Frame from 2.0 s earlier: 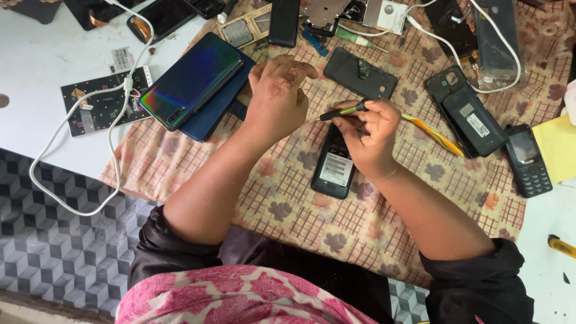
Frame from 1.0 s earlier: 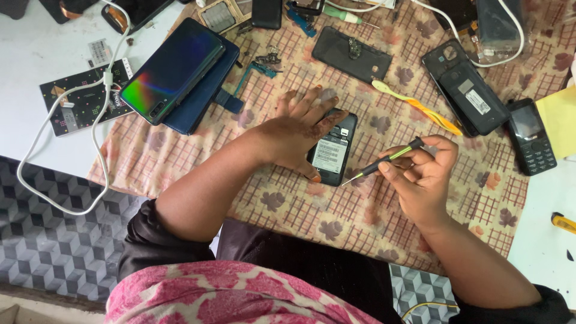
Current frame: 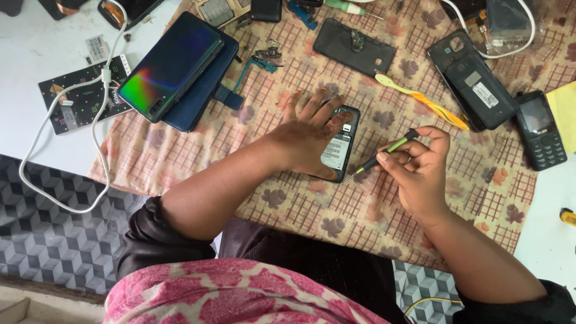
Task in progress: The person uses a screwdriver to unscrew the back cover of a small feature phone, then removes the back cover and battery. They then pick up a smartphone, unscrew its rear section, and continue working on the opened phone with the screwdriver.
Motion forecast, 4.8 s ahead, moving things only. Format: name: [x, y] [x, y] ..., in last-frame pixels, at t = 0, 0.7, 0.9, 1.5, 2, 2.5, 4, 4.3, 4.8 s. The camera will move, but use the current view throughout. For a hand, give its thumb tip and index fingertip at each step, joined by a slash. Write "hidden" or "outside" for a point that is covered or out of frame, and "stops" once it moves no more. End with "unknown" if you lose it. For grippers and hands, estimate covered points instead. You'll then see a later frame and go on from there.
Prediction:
black and green screwdriver: [382, 156] [380, 155] [380, 156] [380, 156] [382, 158] [381, 174] [370, 190] [369, 190] [367, 185]
right hand: [386, 156]/[415, 134] [385, 157]/[413, 133] [385, 157]/[414, 133] [382, 158]/[413, 135] [383, 162]/[419, 139] [377, 183]/[417, 171] [353, 195]/[387, 185] [359, 197]/[386, 188] [371, 195]/[375, 182]

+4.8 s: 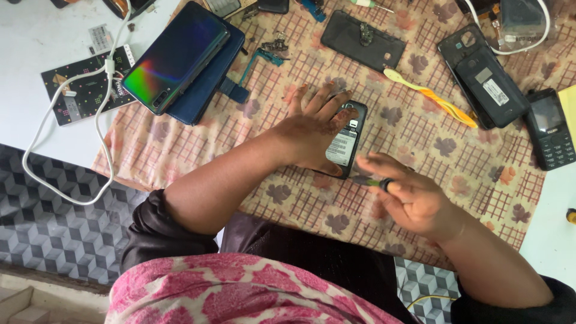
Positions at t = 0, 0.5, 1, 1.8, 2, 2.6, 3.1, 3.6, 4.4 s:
right hand: [374, 192]/[379, 179] [371, 195]/[388, 192] [364, 201]/[387, 193] [366, 189]/[387, 180] [357, 200]/[387, 185] [362, 194]/[385, 184] [360, 197]/[389, 186] [357, 207]/[392, 195] [368, 190]/[379, 189]

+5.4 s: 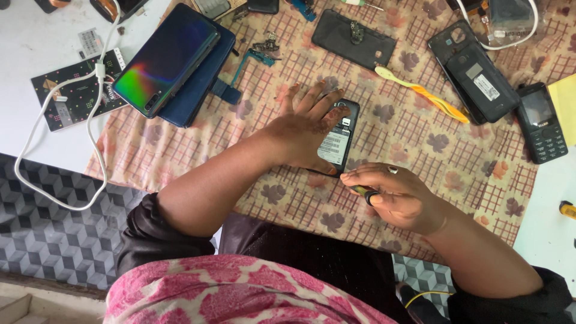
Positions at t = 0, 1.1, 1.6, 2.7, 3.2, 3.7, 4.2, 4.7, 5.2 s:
black and green screwdriver: [360, 190] [362, 197] [362, 207] [389, 193] [384, 204] [382, 198] [379, 196] [394, 177] hidden
small black phone: [336, 139] [330, 138] [317, 141] [320, 136] [326, 134] [324, 135] [325, 137] [326, 140] [327, 142]
left hand: [329, 179]/[345, 109] [321, 176]/[343, 105] [311, 170]/[339, 106] [299, 170]/[336, 105] [294, 166]/[341, 102] [294, 168]/[340, 101] [296, 171]/[339, 104] [296, 181]/[338, 112] [301, 185]/[341, 112]
right hand: [358, 197]/[368, 196] [353, 201]/[362, 204] [335, 206]/[339, 218] [346, 189]/[360, 183] [357, 187]/[369, 183] [357, 188]/[371, 188] [351, 194]/[370, 194] [359, 188]/[387, 175] [378, 160]/[413, 130]

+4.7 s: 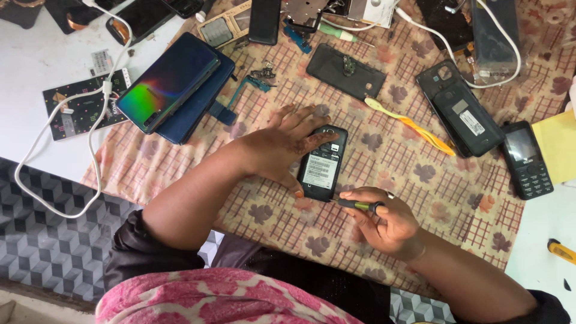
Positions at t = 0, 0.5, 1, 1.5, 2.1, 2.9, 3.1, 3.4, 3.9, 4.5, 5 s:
black and green screwdriver: [359, 205] [382, 175] [393, 178] [390, 162] stops
small black phone: [322, 163] [323, 164] [325, 167] [329, 167] [331, 173] [327, 167] [324, 167] [336, 164] [349, 172] [364, 198] [368, 159]
small black back cover with white sticker: [467, 118] [467, 118] [467, 118] [466, 121] [468, 142] [344, 156] [342, 157] [339, 160] [350, 169] [365, 194] [370, 161]
left hand: [290, 201]/[336, 136] [296, 205]/[338, 137] [324, 170]/[344, 121] [328, 158]/[342, 122] [331, 165]/[331, 117] [320, 129]/[335, 124] [317, 125]/[333, 121] [312, 108]/[340, 123] [343, 171]/[339, 159] [344, 209]/[362, 186] [346, 179]/[340, 173]
right hand: [352, 212]/[378, 201] [371, 186]/[405, 158] [382, 182]/[390, 142] [471, 137]/[503, 118] [450, 134]/[460, 127] [333, 203]/[341, 187] [329, 212]/[334, 186] [331, 214]/[329, 190] [363, 197]/[389, 157] [365, 210]/[376, 196] [414, 165]/[414, 147]

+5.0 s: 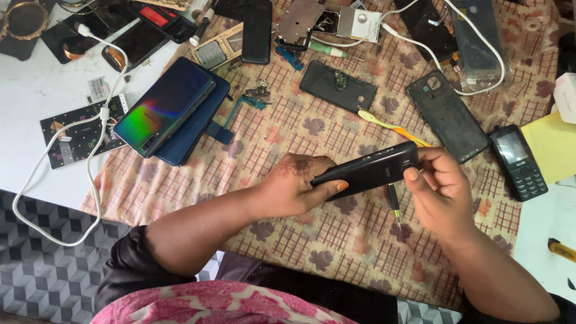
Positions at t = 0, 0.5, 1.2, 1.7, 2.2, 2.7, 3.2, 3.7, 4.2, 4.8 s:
small black phone: [364, 167] [367, 196] [354, 187] [371, 174] [348, 192] [348, 207] [342, 217] [347, 168] [359, 169] [437, 127]
small black back cover with white sticker: [367, 173] [367, 197] [353, 187] [370, 174] [347, 192] [347, 206] [341, 217] [345, 167] [356, 169] hidden
left hand: [345, 189]/[338, 183] [341, 210]/[333, 198] [340, 190]/[341, 187] [346, 209]/[330, 205] [341, 196]/[342, 186] [340, 212]/[310, 203] [338, 209]/[332, 203] [319, 146]/[322, 149] [319, 158]/[325, 131] [328, 156]/[334, 118]
right hand: [411, 172]/[409, 154] [373, 209]/[376, 193] [363, 209]/[359, 186] [364, 198]/[366, 170] [346, 213]/[344, 183] [363, 210]/[364, 197] [354, 219]/[356, 205] [353, 199]/[368, 158] [352, 199]/[369, 148] [421, 155]/[442, 111]

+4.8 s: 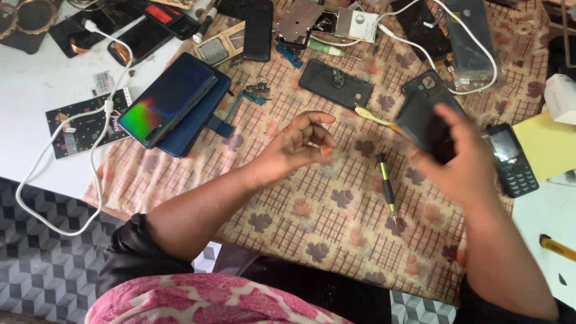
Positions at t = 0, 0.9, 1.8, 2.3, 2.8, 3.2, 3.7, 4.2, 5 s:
black and green screwdriver: [387, 185] [387, 185] [387, 185] [387, 182] [392, 167] [399, 156] [368, 146] [371, 141] [439, 139]
small black phone: [432, 126] [463, 122] [455, 122] stops
iridescent blue smartphone back panel: [167, 100] [186, 83] [284, 128] [332, 180] [335, 178] [338, 180] [339, 183] [346, 184] [427, 188]
black smartphone body with white battery: hidden hidden hidden hidden [317, 210] [321, 179] [319, 180] [324, 170] [344, 182]
left hand: [327, 155]/[333, 118] [212, 105]/[154, 60] [292, 165]/[266, 126] [331, 185]/[358, 176] [335, 195]/[353, 204] [315, 230]/[358, 164] [312, 199]/[320, 131] [315, 195]/[328, 132] [318, 185]/[337, 131]
right hand: [418, 155]/[439, 112] [462, 119]/[482, 108] [408, 156]/[417, 143] [376, 190]/[383, 162] [383, 171]/[387, 143] [394, 152]/[396, 119] [348, 185]/[374, 136] [370, 155]/[372, 136] [435, 150]/[438, 136]

